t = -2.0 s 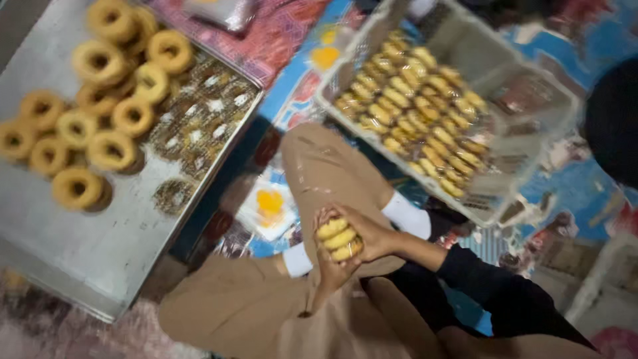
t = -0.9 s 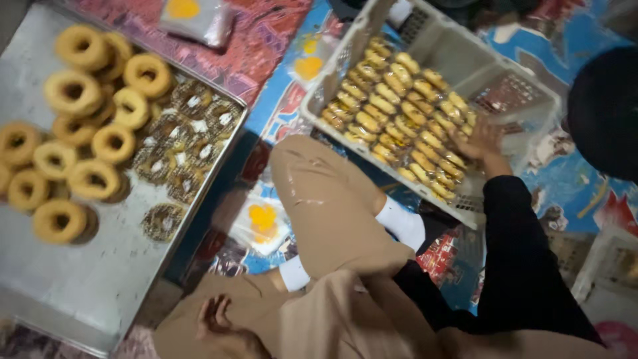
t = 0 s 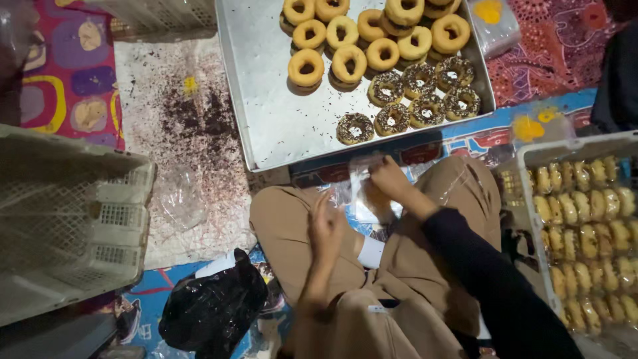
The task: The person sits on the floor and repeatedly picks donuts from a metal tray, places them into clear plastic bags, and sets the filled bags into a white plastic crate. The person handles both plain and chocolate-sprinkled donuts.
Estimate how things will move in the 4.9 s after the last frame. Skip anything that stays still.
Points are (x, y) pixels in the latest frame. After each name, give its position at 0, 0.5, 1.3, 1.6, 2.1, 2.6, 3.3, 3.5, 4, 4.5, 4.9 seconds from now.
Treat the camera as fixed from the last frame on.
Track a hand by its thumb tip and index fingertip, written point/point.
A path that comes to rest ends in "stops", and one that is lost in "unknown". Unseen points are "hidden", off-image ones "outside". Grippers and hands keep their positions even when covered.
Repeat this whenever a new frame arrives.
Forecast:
chocolate-sprinkled donut: (355, 129) (355, 129) (333, 123) (347, 129) (347, 124) (372, 153) (385, 155) (391, 157) (395, 175) (384, 189) (371, 185)
clear bag with yellow logo: (373, 191) (327, 175) (280, 170) (290, 162) (294, 164) (319, 173) (332, 174) (329, 171) (320, 171) (324, 176) (344, 184)
left hand: (339, 210)/(328, 196) (295, 170)/(286, 150) (247, 164)/(256, 150) (265, 154)/(271, 143) (297, 161)/(285, 155) (326, 181)/(321, 160) (343, 184)/(349, 189) (349, 186)/(341, 172) (343, 180)/(341, 178) (354, 182)/(351, 178) (377, 199)/(359, 173)
right hand: (375, 180)/(376, 178) (356, 216)/(339, 186) (352, 129)/(334, 104) (356, 143)/(361, 118) (350, 146)/(361, 119) (379, 172)/(388, 144) (390, 175)/(400, 149) (396, 175)/(406, 150) (403, 193)/(412, 166) (402, 209)/(404, 181) (393, 204)/(393, 173)

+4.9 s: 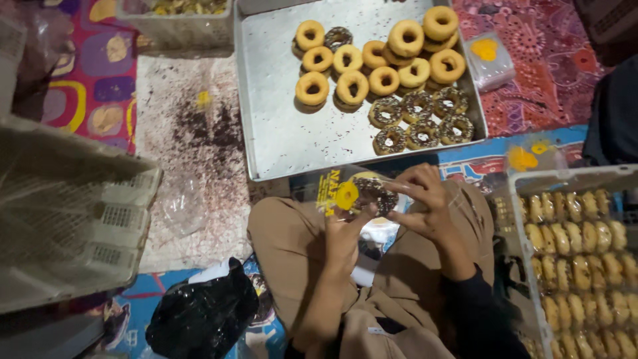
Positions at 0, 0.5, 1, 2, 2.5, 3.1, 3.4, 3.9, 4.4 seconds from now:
chocolate-sprinkled donut: (369, 196) (320, 194) (370, 236) (312, 229) (305, 211) (323, 187) hidden hidden hidden
chocolate-sprinkled donut: (386, 112) (386, 112) (386, 112) (386, 112) (386, 112) (386, 112) (386, 112) (384, 104) (328, 167)
clear bag with yellow logo: (344, 194) (314, 195) (369, 231) (312, 226) (305, 211) (323, 187) hidden hidden hidden
clear bag with yellow logo: hidden hidden hidden hidden (367, 207) (380, 199) (323, 184) (294, 168) (322, 162)
left hand: (374, 209)/(359, 186) (322, 203)/(329, 172) (359, 206)/(362, 196) (291, 181)/(292, 185) (291, 221)/(287, 221) (402, 216)/(402, 200) (299, 169)/(310, 166) (269, 163)/(284, 158) (314, 165)/(307, 146)
right hand: (388, 214)/(389, 184) (364, 217)/(350, 191) (380, 217)/(375, 201) (338, 217)/(327, 190) (359, 204)/(361, 204) (391, 213)/(388, 197) (348, 200)/(349, 174) (372, 113)/(394, 102) (343, 190)/(344, 162)

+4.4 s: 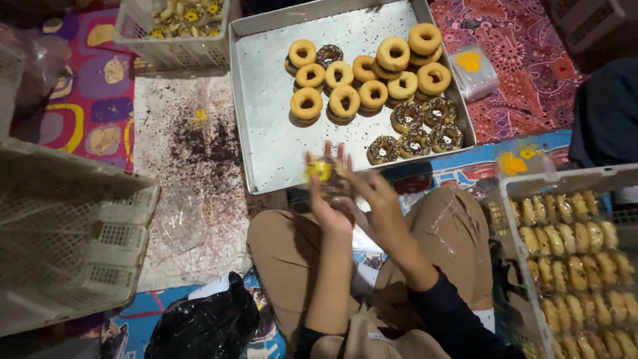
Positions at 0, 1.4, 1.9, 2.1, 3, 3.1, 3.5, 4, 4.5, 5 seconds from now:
chocolate-sprinkled donut: (331, 179) (314, 221) (328, 213) (330, 200) stops
chocolate-sprinkled donut: (384, 151) (384, 151) (384, 151) (384, 151) (384, 151) (384, 151) (379, 150) (348, 190) (361, 241) (364, 221)
clear bag with yellow logo: (325, 175) (314, 221) (328, 213) (330, 200) stops
clear bag with yellow logo: (374, 216) (374, 216) (374, 216) (371, 216) (367, 181) (331, 187) (309, 172) (342, 187) (367, 253) (373, 226)
left hand: (317, 178)/(310, 160) (297, 197)/(298, 199) (316, 209)/(311, 209) (327, 200)/(324, 190) (323, 197)/(334, 183) (288, 187)/(300, 181) (278, 171)/(286, 166) (307, 176)/(313, 162) (333, 198)/(359, 199) (352, 235)/(351, 227)
right hand: (347, 203)/(348, 175) (334, 204)/(331, 206) (376, 207)/(375, 203) (374, 210)/(376, 210) (368, 233)/(356, 208) (373, 181)/(370, 171) (389, 156)/(376, 132) (349, 203)/(363, 176) (357, 224)/(352, 213) (366, 237)/(367, 229)

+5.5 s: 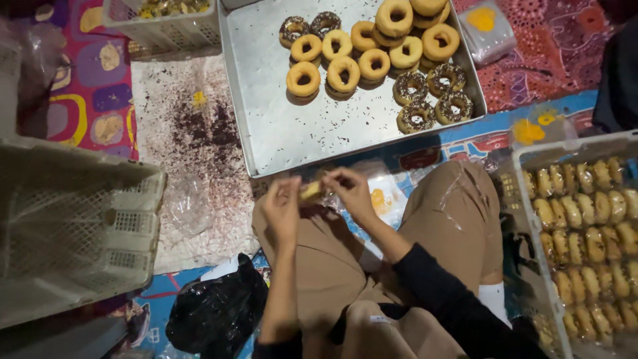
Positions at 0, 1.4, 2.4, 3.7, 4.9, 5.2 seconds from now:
chocolate-sprinkled donut: (312, 191) (329, 184) stops
chocolate-sprinkled donut: (411, 88) (411, 88) (411, 88) (384, 178) (352, 234) (323, 228)
clear bag with yellow logo: (312, 191) (329, 184) stops
clear bag with yellow logo: (379, 199) (373, 201) (320, 193) (376, 175) (348, 232) (321, 228)
left hand: (296, 184)/(297, 185) (375, 195)/(375, 195) (307, 182)/(310, 177) (360, 192)/(339, 173) (318, 197)/(315, 197) (303, 238)/(300, 240)
right hand: (326, 186)/(326, 189) (385, 216)/(383, 211) (389, 140)/(398, 139) (377, 194)/(378, 184) (354, 229)/(345, 200) (327, 236)/(333, 241)

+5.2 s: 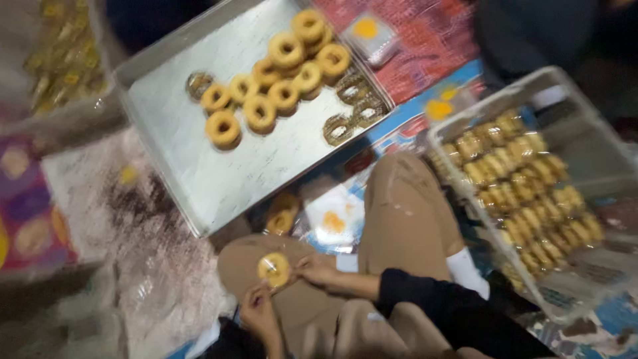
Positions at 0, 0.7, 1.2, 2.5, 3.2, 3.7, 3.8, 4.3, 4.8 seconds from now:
chocolate-sprinkled donut: (273, 269) (273, 226) stops
chocolate-sprinkled donut: (338, 130) (338, 130) (338, 130) (282, 205) (328, 259) (303, 232) (292, 245) (262, 256) (274, 237)
clear bag with yellow logo: (273, 269) (273, 226) stops
clear bag with yellow logo: (333, 218) (334, 225) (339, 208) (278, 200) (329, 252) (304, 228) (295, 242) (266, 253) (279, 236)
left hand: (263, 283)/(260, 286) (308, 221)/(303, 214) (343, 217)/(349, 210) (233, 215)/(230, 180) (303, 242)/(290, 227) (292, 258)/(284, 256) (275, 274)/(270, 271) (251, 272)/(246, 274) (265, 244)/(252, 237)
right hand: (288, 271)/(296, 274) (333, 221)/(337, 219) (345, 224)/(334, 211) (291, 224)/(288, 197) (316, 217)/(311, 195) (323, 249)/(314, 237) (333, 221)/(321, 205) (283, 246)/(283, 249) (299, 197)/(310, 189)

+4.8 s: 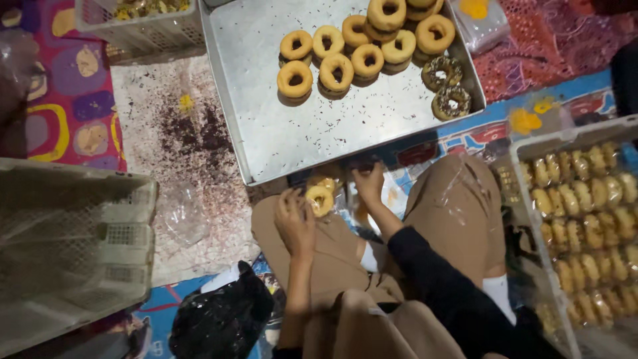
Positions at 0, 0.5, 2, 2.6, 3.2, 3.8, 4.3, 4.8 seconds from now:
chocolate-sprinkled donut: (451, 103) (451, 103) (451, 103) (415, 117) (304, 180) (378, 250) (309, 248) (295, 255)
clear bag with yellow logo: (367, 204) (352, 178) (315, 185) (318, 173) (294, 182) (375, 251) (304, 254) (294, 255)
left hand: (311, 204)/(300, 194) (343, 199)/(323, 181) (281, 168)/(291, 168) (280, 171)/(296, 160) (306, 179)/(283, 146) (361, 225)/(353, 217) (286, 228)/(296, 230) (283, 262)/(265, 257)
right hand: (351, 168)/(364, 163) (358, 165)/(359, 167) (383, 153)/(393, 147) (409, 140)/(433, 103) (347, 204)/(341, 170) (389, 211)/(374, 201) (388, 197)/(380, 183) (314, 248)/(319, 258)

